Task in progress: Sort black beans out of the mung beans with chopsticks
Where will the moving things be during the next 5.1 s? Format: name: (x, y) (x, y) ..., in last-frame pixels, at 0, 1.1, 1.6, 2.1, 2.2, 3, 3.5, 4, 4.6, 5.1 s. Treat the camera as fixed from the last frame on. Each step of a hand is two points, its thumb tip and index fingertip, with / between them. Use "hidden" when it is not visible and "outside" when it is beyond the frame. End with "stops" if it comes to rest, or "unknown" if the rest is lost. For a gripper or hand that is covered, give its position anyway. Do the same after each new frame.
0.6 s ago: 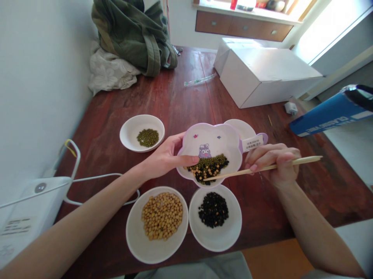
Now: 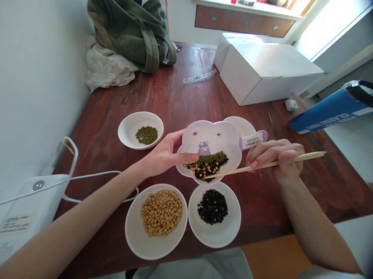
pair of wooden chopsticks: (266, 165) (270, 163) (266, 165) (264, 165) (267, 165) (270, 164) (261, 166) (261, 166) (262, 163) (258, 166)
right hand: (289, 155)/(253, 170) (302, 143)/(262, 163) (289, 152)/(254, 164) (284, 152)/(251, 164) (288, 150)/(254, 163) (293, 152)/(257, 164) (281, 153)/(250, 165) (284, 152)/(252, 166) (282, 146)/(253, 163) (277, 148)/(249, 164)

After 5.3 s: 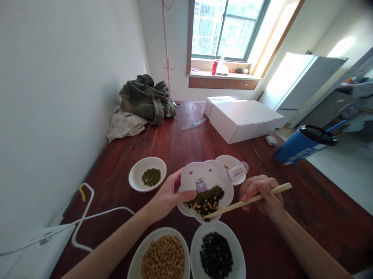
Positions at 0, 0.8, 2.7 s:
purple-rimmed flower-shaped bowl of mixed beans: (205, 190) (201, 190) (187, 193)
pair of wooden chopsticks: (248, 201) (262, 197) hidden
left hand: (199, 195)/(200, 170) (190, 188)/(193, 171) (171, 192)/(172, 175)
right hand: (260, 184)/(244, 201) (282, 166)/(267, 191) unknown

